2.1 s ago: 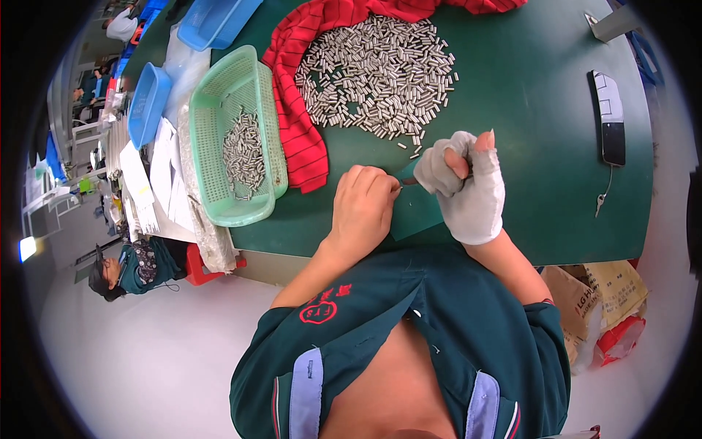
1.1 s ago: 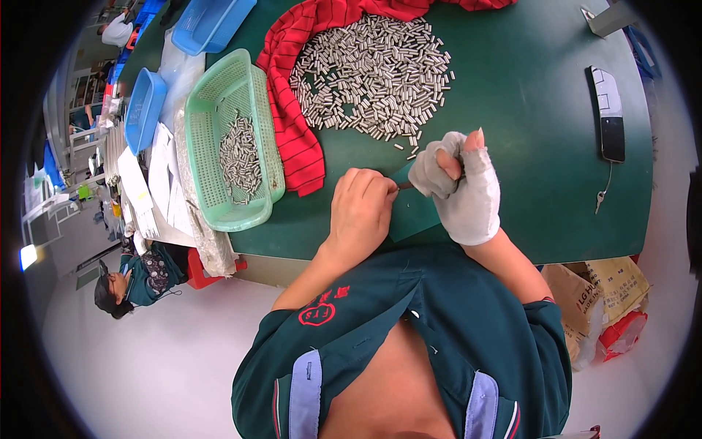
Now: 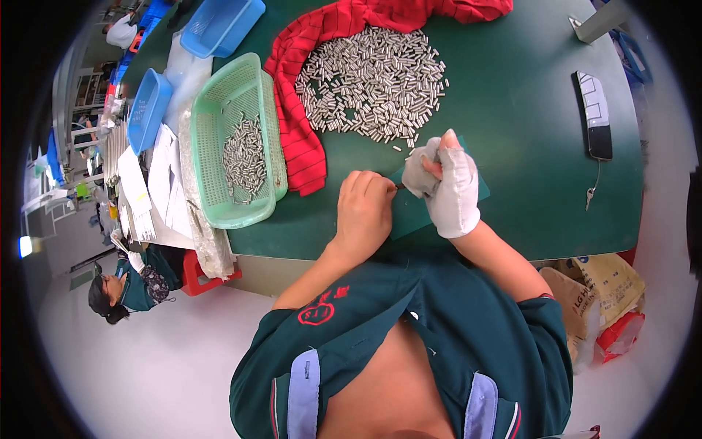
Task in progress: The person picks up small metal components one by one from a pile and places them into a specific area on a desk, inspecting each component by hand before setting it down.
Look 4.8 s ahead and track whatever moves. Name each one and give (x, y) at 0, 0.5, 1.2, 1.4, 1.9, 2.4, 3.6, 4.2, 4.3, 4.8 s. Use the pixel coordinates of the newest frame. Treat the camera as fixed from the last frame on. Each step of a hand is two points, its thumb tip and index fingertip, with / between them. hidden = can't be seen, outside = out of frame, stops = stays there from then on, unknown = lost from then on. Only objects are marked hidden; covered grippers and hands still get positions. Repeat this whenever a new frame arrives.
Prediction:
left hand: (389, 191)/(388, 188) (367, 190)/(360, 187) (374, 193)/(366, 191) (301, 171)/(296, 171) (352, 156)/(346, 153) (396, 155)/(395, 148) (375, 181)/(371, 178) (387, 193)/(385, 181) stops
right hand: (449, 130)/(435, 171) (382, 188)/(385, 185) (390, 186)/(388, 186) (400, 176)/(400, 175) (426, 164)/(415, 171) (452, 167)/(433, 172) (465, 156)/(430, 170) (460, 135)/(430, 160) (460, 133)/(430, 160) (471, 122)/(449, 169)

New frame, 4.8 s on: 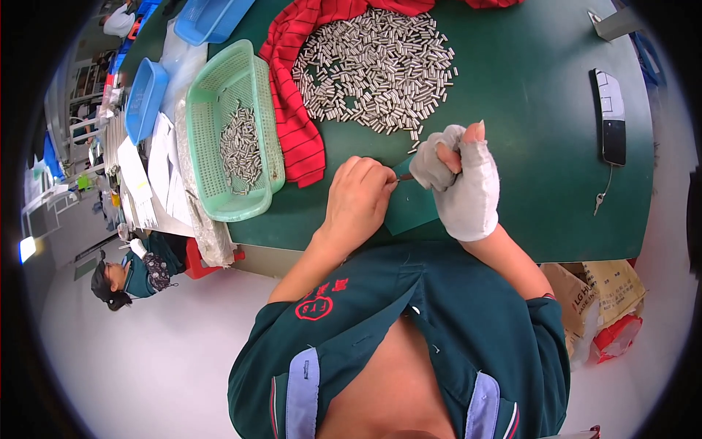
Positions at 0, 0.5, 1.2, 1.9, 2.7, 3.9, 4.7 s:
thin dark metal hand tool: (407, 177) (405, 177) (401, 179) (395, 182) hidden (422, 180) (415, 181)
small silver metal cylinder: (396, 180) (395, 180) (396, 181) (387, 179) (383, 186) hidden hidden
left hand: (389, 184)/(387, 179) (389, 183)/(387, 178) (389, 185)/(387, 182) (382, 181)/(375, 177) (378, 189)/(368, 185) (410, 154)/(407, 149) (395, 177)/(392, 174)
right hand: (479, 119)/(453, 167) (471, 120)/(451, 168) (462, 125)/(440, 169) (436, 144)/(428, 172) (395, 191)/(395, 187) (493, 153)/(462, 167) (508, 149)/(450, 166)

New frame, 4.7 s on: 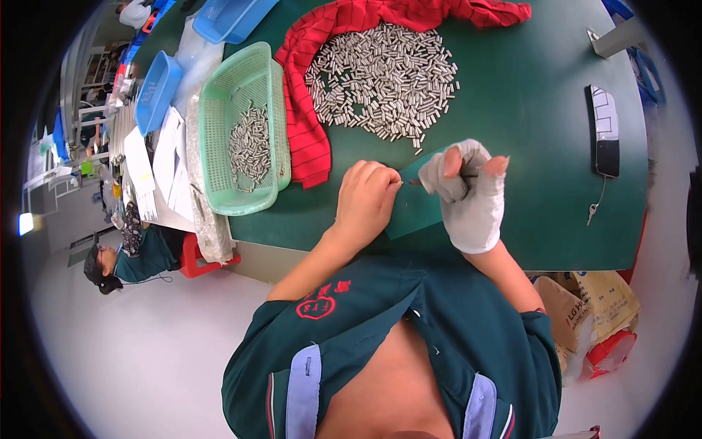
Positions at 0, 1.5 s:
right hand: (503, 154)/(449, 170) (474, 131)/(452, 174)

